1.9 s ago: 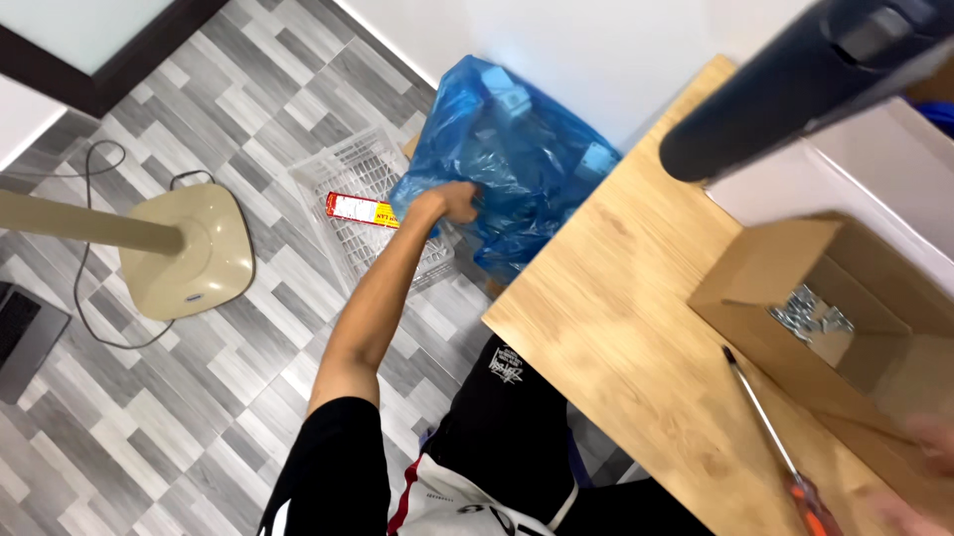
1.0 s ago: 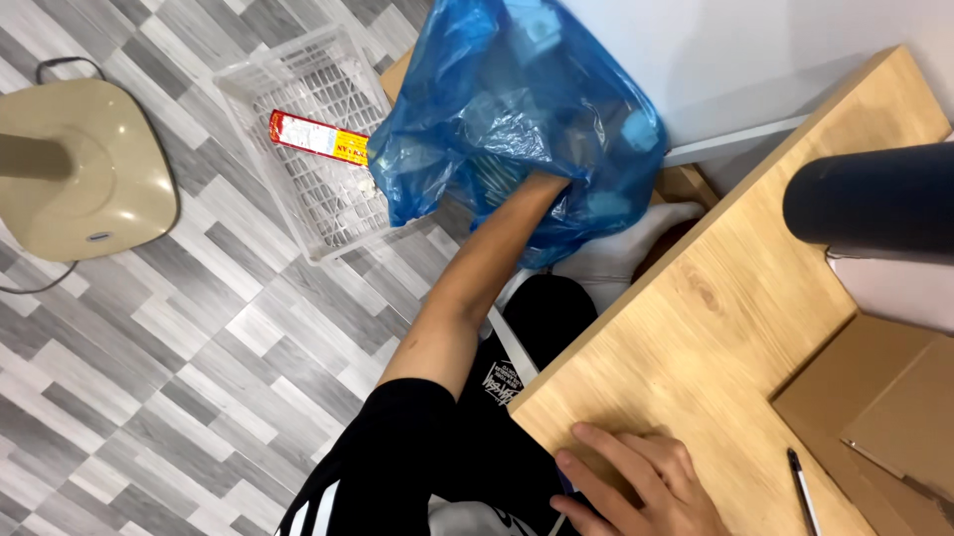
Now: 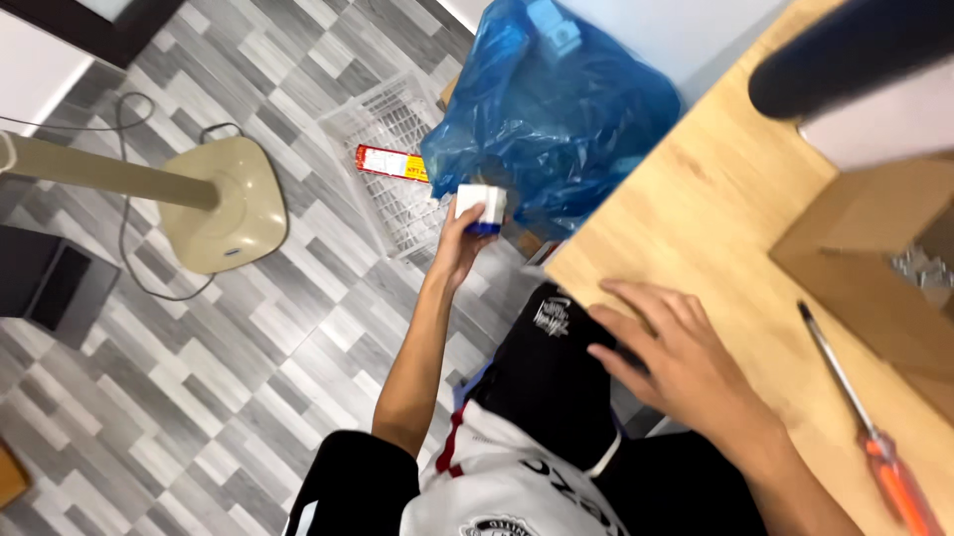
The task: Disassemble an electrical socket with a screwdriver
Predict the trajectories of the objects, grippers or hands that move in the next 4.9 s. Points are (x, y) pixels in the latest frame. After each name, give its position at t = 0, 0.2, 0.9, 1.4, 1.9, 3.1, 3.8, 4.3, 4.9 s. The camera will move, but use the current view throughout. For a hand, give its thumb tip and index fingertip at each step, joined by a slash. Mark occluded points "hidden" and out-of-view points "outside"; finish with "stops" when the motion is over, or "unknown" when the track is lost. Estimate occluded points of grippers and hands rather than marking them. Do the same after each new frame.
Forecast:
white and blue electrical socket: (481, 208) (492, 269) (624, 469) (649, 464) (645, 439) (654, 429) (624, 416) (637, 440) (627, 423)
orange-handled screwdriver: (869, 429) (869, 429) (869, 429) (869, 429) (869, 429) (869, 429) (869, 429) (869, 429) (771, 392)
small white plastic cap: hidden hidden (674, 509) (715, 505) hidden (717, 463) (837, 488) hidden hidden
left hand: (485, 203)/(479, 188) (498, 275)/(490, 232) (593, 434)/(633, 402) (616, 444)/(647, 408) (611, 412)/(640, 414) (629, 414)/(651, 386) (622, 416)/(637, 386) (636, 463)/(645, 385) (621, 432)/(640, 379)
right hand: (595, 353)/(593, 311) (637, 430)/(646, 399) (670, 513)/(692, 508) (705, 507)/(721, 497) (726, 495)/(707, 484) (715, 475)/(706, 464) (825, 505)/(858, 512) outside (850, 464)/(882, 461)

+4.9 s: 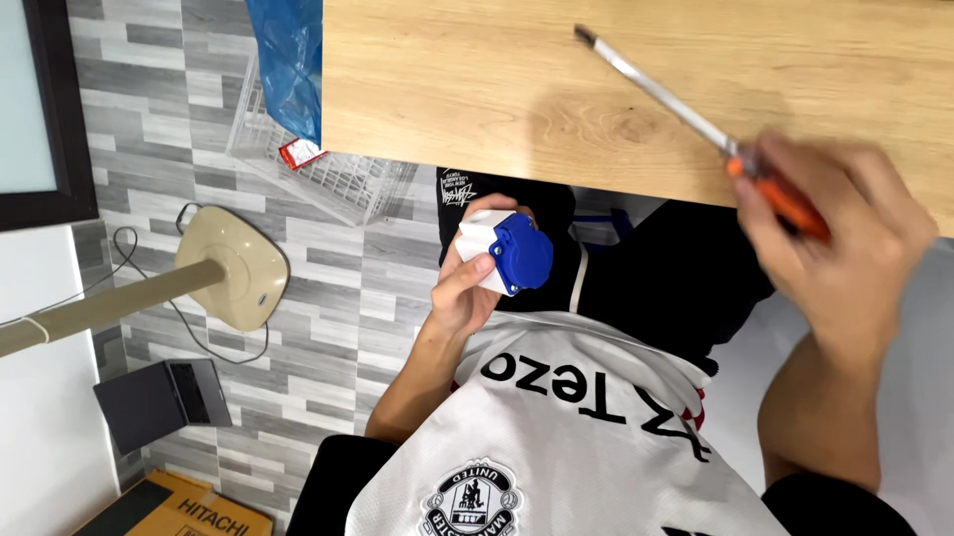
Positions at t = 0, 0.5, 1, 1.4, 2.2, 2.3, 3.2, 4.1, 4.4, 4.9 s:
white and blue electrical socket: (505, 252) (475, 234) (475, 233) (477, 236) (477, 252) (473, 252) (462, 249) (472, 252) (474, 253) (531, 144)
orange-handled screwdriver: (718, 141) (651, 295) (642, 296) (647, 303) (623, 304) (618, 301) (600, 303) (608, 304) (617, 309) (744, 260)
small silver screw: (498, 250) (498, 250) (498, 250) (499, 247) (498, 254) (496, 249) (480, 248) (491, 255) (494, 255) (557, 177)
left hand: (490, 263)/(509, 203) (476, 254)/(469, 186) (487, 256)/(467, 187) (493, 261)/(469, 196) (491, 267)/(480, 221) (487, 265)/(478, 222) (477, 263)/(451, 220) (486, 266)/(461, 222) (489, 268)/(464, 222) (555, 182)/(514, 94)
right hand: (743, 167)/(768, 144) (685, 317)/(693, 296) (681, 320)/(680, 295) (695, 329)/(683, 305) (651, 325)/(649, 310) (641, 313)/(642, 312) (636, 325)/(636, 298) (645, 332)/(640, 301) (649, 338)/(664, 318) (806, 295)/(807, 255)

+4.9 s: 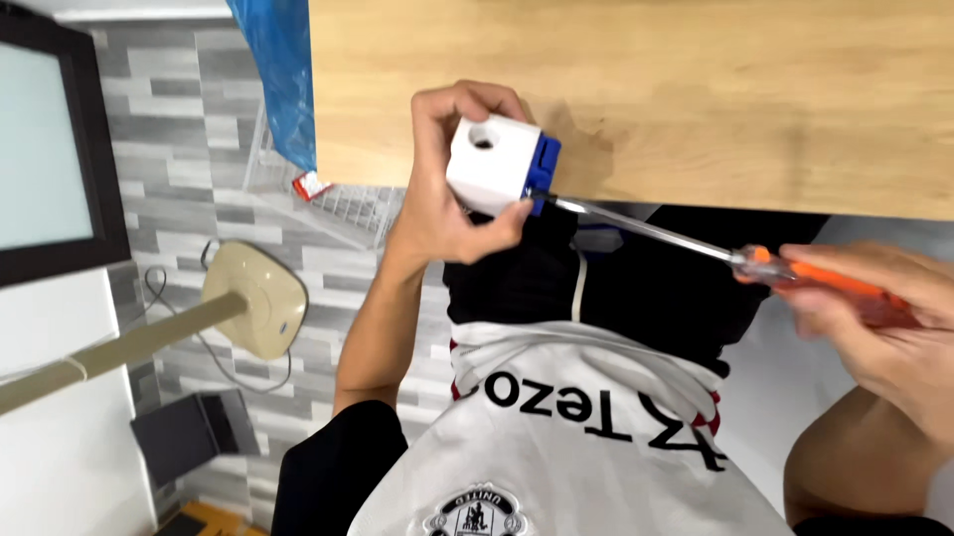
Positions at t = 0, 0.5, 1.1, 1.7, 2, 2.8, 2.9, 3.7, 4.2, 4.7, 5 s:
white and blue electrical socket: (501, 164) (513, 102) (512, 101) (512, 101) (515, 105) (513, 101) (516, 106) (504, 86) (534, 87) (543, 83) (543, 83)
orange-handled screwdriver: (730, 258) (709, 191) (715, 182) (717, 179) (736, 176) (726, 176) (729, 180) (757, 175) (756, 186) (788, 177) (776, 178)
small silver screw: (529, 192) (539, 128) (541, 127) (540, 128) (544, 132) (543, 129) (548, 133) (573, 116) (567, 115) hidden hidden
left hand: (528, 197)/(480, 121) (544, 138)/(494, 49) (543, 137)/(491, 47) (543, 135)/(490, 48) (545, 138)/(493, 51) (544, 136)/(492, 53) (545, 137)/(493, 54) (542, 118)/(475, 55) (581, 130)/(557, 56) outside outside
right hand: (795, 289)/(792, 248) (807, 197)/(768, 195) (847, 185)/(790, 165) (851, 180)/(804, 155) (788, 218)/(818, 213) (829, 206)/(815, 157) (839, 189)/(798, 183) (863, 185)/(836, 179) (859, 200)/(828, 191) (892, 203)/(858, 191) (877, 207)/(845, 193)

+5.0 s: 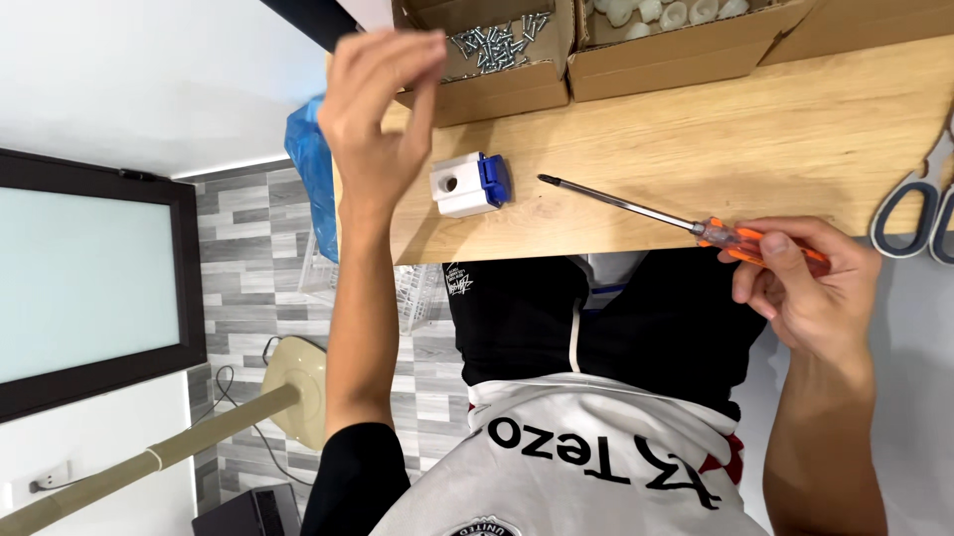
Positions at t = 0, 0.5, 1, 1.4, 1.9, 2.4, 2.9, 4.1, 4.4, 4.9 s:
orange-handled screwdriver: (687, 225) (659, 226) (652, 233) (648, 242) (644, 242) (644, 241) (650, 250) (656, 248) (662, 252) (664, 251)
left hand: (434, 63)/(447, 54) (500, 205)/(470, 147) (500, 219)/(483, 209) (512, 221)/(477, 209) (511, 223)/(483, 208) stops
right hand: (767, 236)/(746, 229) (732, 233)/(717, 226) (721, 242)/(708, 231) (717, 251)/(703, 236) (709, 248)/(697, 237) (693, 269)/(699, 232) (726, 253)/(700, 253) (732, 254)/(717, 247) (707, 278)/(728, 253) (714, 284)/(731, 238)

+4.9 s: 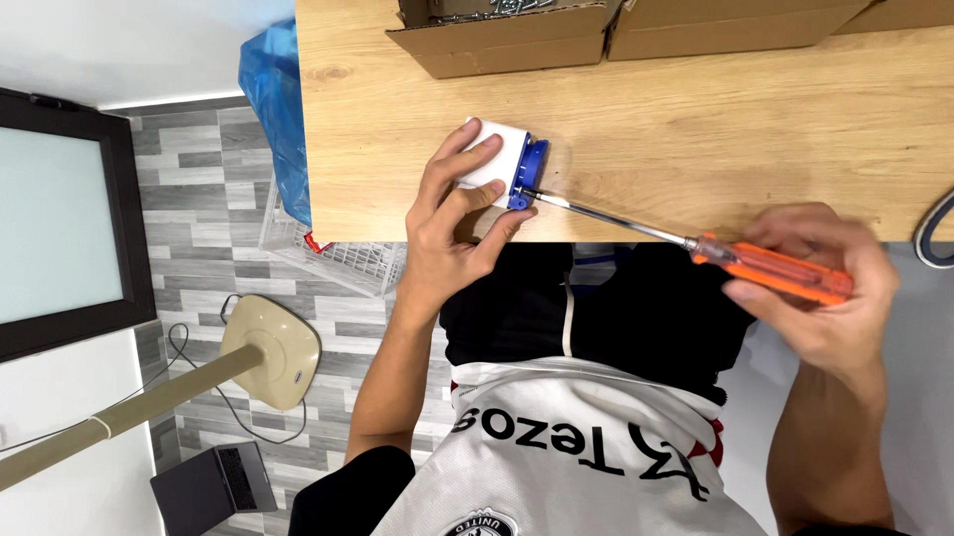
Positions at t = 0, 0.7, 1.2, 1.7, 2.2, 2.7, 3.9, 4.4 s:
white and blue electrical socket: (504, 164) (503, 165) (503, 165) (506, 163) (517, 169) (529, 169) (517, 175) (517, 176)
orange-handled screwdriver: (690, 244) (693, 236) (698, 236) (706, 263) (735, 253) (708, 242) (697, 216) (706, 215)
left hand: (531, 212)/(502, 192) (532, 212)/(500, 194) (532, 213)/(500, 195) (555, 243)/(551, 225) (499, 50)/(507, 42) (528, 164)/(516, 115) (543, 196)/(532, 146) (550, 200)/(535, 150)
right hand: (745, 286)/(768, 236) (763, 255)/(759, 238) (777, 245)/(771, 230) (793, 273)/(780, 256) (832, 275)/(813, 256) (793, 259)/(780, 243) (781, 232)/(771, 218) (811, 208)/(772, 220)

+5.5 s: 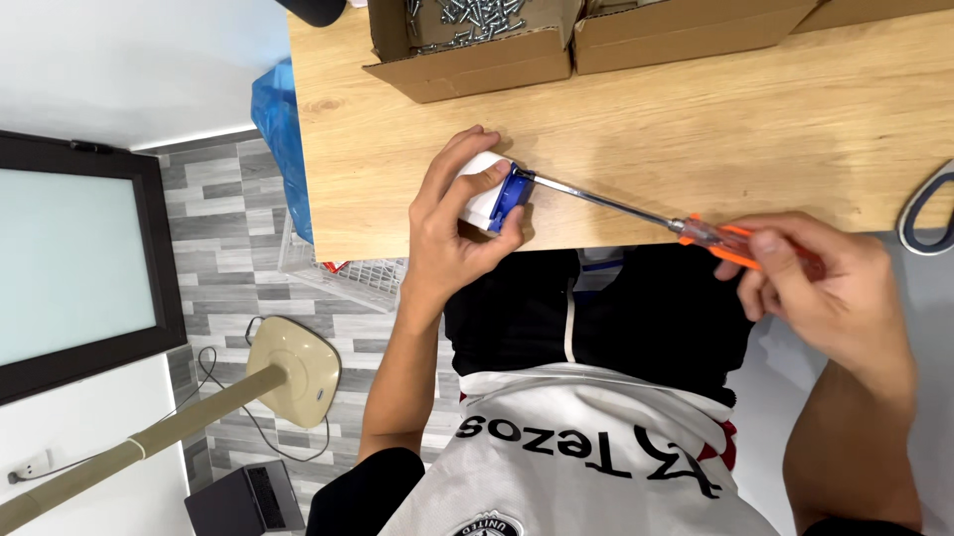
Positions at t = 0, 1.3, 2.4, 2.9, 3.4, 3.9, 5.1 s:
right hand: (760, 237)/(728, 226) (765, 242)/(732, 215) (721, 257)/(740, 250) (722, 266)/(746, 235) (749, 254)/(735, 230) (772, 236)/(735, 220) (758, 247)/(757, 224)

